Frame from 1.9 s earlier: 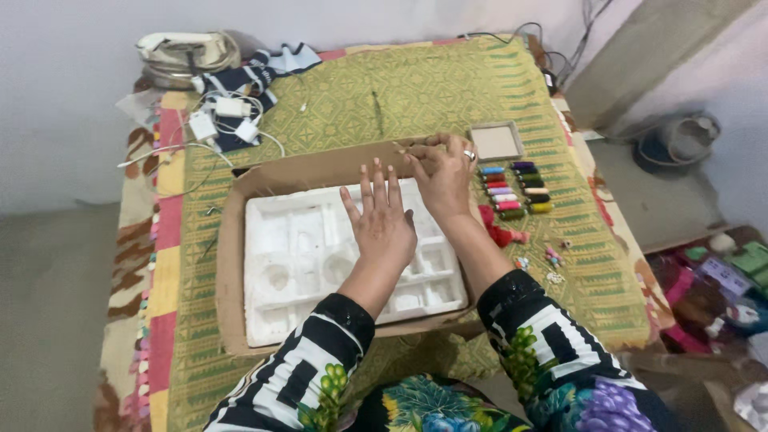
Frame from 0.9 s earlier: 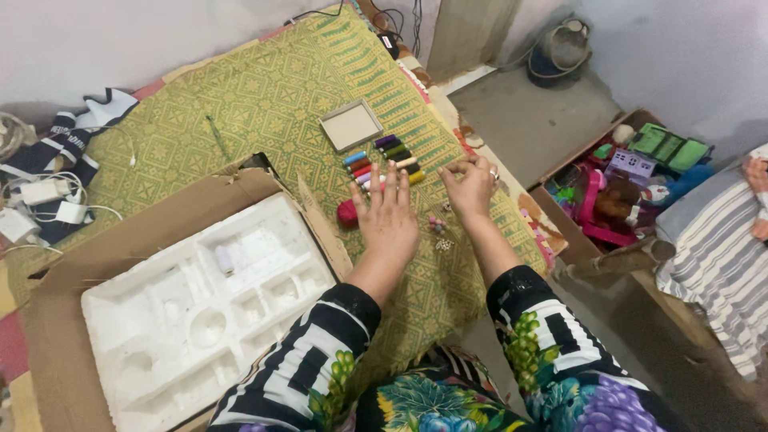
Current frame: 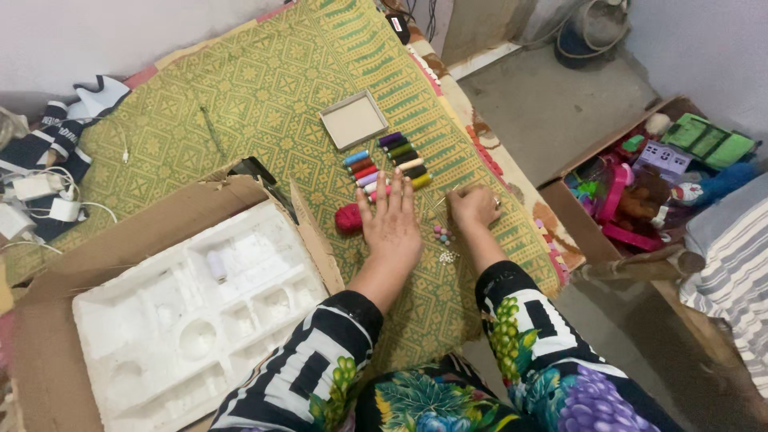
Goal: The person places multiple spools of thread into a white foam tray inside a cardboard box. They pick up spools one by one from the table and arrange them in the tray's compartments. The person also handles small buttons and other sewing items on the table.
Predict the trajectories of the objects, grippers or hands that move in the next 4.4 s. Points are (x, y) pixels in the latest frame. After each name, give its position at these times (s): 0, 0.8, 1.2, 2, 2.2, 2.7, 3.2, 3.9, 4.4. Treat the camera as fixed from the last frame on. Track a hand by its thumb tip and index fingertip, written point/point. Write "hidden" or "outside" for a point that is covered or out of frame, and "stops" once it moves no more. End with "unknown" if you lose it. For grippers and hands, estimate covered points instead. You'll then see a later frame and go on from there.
thin sewing needle: hidden hidden hidden hidden hidden (126, 273) (121, 257) (250, 203) (390, 177)
left hand: (414, 217)/(404, 178) (395, 230)/(368, 177) (287, 261)/(261, 213) (164, 326)/(116, 294) (163, 327)/(121, 294) (177, 328)/(155, 292) (184, 311)/(133, 276) (272, 263)/(232, 217) (362, 233)/(335, 186)
right hand: (447, 193)/(456, 198) (409, 190)/(415, 156) (298, 209)/(296, 167) (144, 285)/(131, 265) (143, 279)/(136, 265) (129, 276)/(130, 272) (125, 259)/(129, 254) (254, 208)/(264, 204) (395, 179)/(402, 180)

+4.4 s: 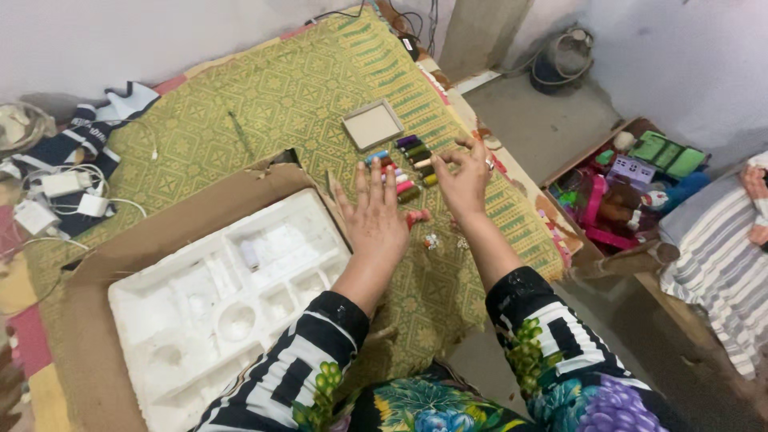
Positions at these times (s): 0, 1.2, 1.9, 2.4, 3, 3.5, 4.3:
thin sewing needle: (430, 160) (457, 194) hidden hidden hidden hidden hidden
left hand: (410, 207)/(387, 163) (436, 205)/(428, 165) (383, 195)/(372, 155) (269, 249)/(256, 210) (204, 307)/(162, 277) (190, 320)/(149, 295) (182, 331)/(163, 301)
right hand: (434, 161)/(441, 162) (466, 190)/(472, 191) (399, 189)/(406, 146) (294, 222)/(287, 179) (194, 269)/(172, 239) (152, 284)/(144, 272) (135, 286)/(137, 282)

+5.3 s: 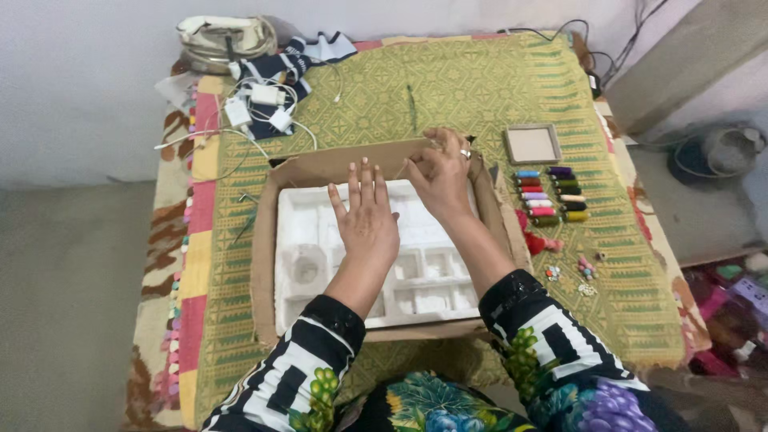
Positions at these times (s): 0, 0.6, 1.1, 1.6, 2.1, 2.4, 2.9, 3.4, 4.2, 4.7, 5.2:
thin sewing needle: (402, 167) (568, 176) (630, 198) (598, 225) (593, 228) (596, 230) hidden hidden hidden hidden hidden
left hand: (398, 216)/(376, 167) (522, 205)/(524, 160) (586, 236)/(582, 190) (579, 236)/(587, 201) (586, 240)/(591, 201) (589, 236)/(600, 195) (599, 235)/(581, 180) (479, 225)/(478, 177) (335, 250)/(320, 211) (320, 263)/(306, 223) (315, 256)/(307, 225)
right hand: (408, 165)/(415, 161) (571, 172)/(580, 169) (635, 199)/(638, 200) (606, 225)/(607, 227) (605, 230)/(602, 235) (621, 222)/(621, 218) (588, 195)/(617, 160) (495, 184)/(514, 139) (335, 205)/(329, 176) (297, 198)/(297, 187) (294, 194)/(297, 191)

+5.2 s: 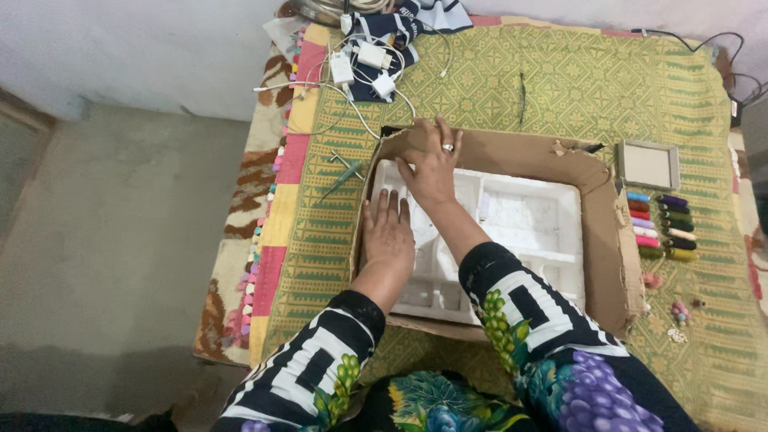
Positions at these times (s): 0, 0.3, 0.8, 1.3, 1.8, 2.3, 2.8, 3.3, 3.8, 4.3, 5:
thin sewing needle: (397, 160) (420, 147) (515, 154) (646, 186) (744, 234) (700, 262) (683, 273) hidden hidden hidden hidden
left hand: (401, 231)/(400, 198) (409, 232)/(405, 198) (481, 204)/(481, 161) (597, 230)/(609, 186) (713, 278)/(714, 223) (709, 287)/(730, 247) (706, 288)/(726, 247) (721, 283)/(751, 243) (673, 243)/(700, 206) (541, 226)/(555, 181) (436, 236)/(440, 198)
right hand: (399, 164)/(403, 162) (421, 152)/(427, 151) (510, 161)/(519, 162) (650, 192)/(659, 193) (756, 239)/(760, 244) (714, 265)/(718, 269) (703, 277)/(706, 283) (720, 273)/(740, 261) (679, 246)/(733, 200) (565, 209)/(592, 162) (453, 179)/(460, 169)

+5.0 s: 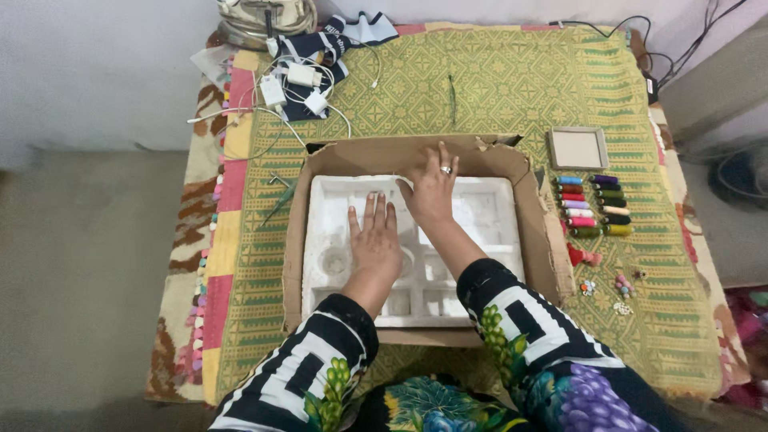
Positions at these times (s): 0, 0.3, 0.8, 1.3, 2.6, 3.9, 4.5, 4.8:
thin sewing needle: hidden hidden (400, 176) (397, 178) (579, 135) (631, 241) (639, 246) hidden
left hand: (388, 241)/(387, 204) (388, 233)/(388, 203) (392, 239)/(390, 206) (387, 235)/(385, 206) (505, 220)/(500, 169) (640, 247)/(641, 208) (626, 249)/(631, 209) (640, 248)/(637, 203)
right hand: (397, 183)/(402, 173) (393, 179)/(398, 174) (399, 177)/(405, 173) (397, 182)/(401, 178) (583, 137)/(597, 134) (650, 238)/(656, 238) (651, 246)/(667, 245) (636, 231)/(660, 222)

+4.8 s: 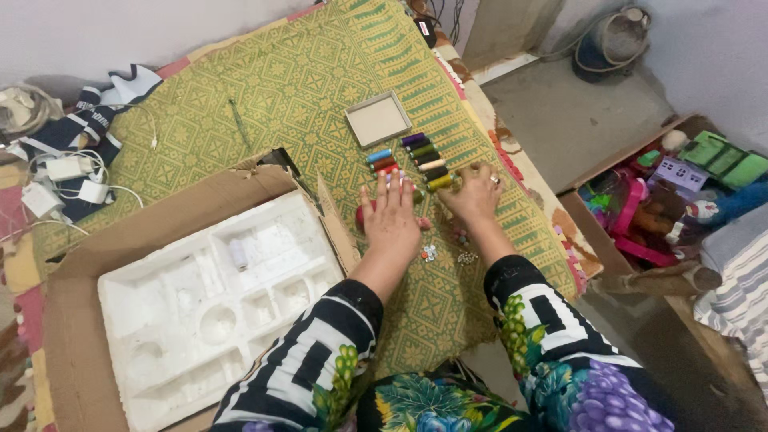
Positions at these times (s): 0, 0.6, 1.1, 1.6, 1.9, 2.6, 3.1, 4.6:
olive-yellow thread spool: (439, 182) (438, 179) (436, 171) (372, 166) (292, 199) (244, 259) (249, 259) (239, 257)
left hand: (424, 219)/(404, 178) (418, 202)/(411, 169) (414, 192)/(410, 155) (355, 200)/(342, 155) (275, 233)/(258, 195) (210, 289)/(192, 254) (212, 294)/(196, 261) (209, 297)/(192, 263)
right hand: (439, 194)/(458, 175) (426, 189)/(454, 174) (423, 180)/(449, 162) (362, 187)/(378, 144) (288, 221)/(290, 179) (246, 261)/(225, 244) (253, 280)/(235, 251) (256, 271)/(257, 259)

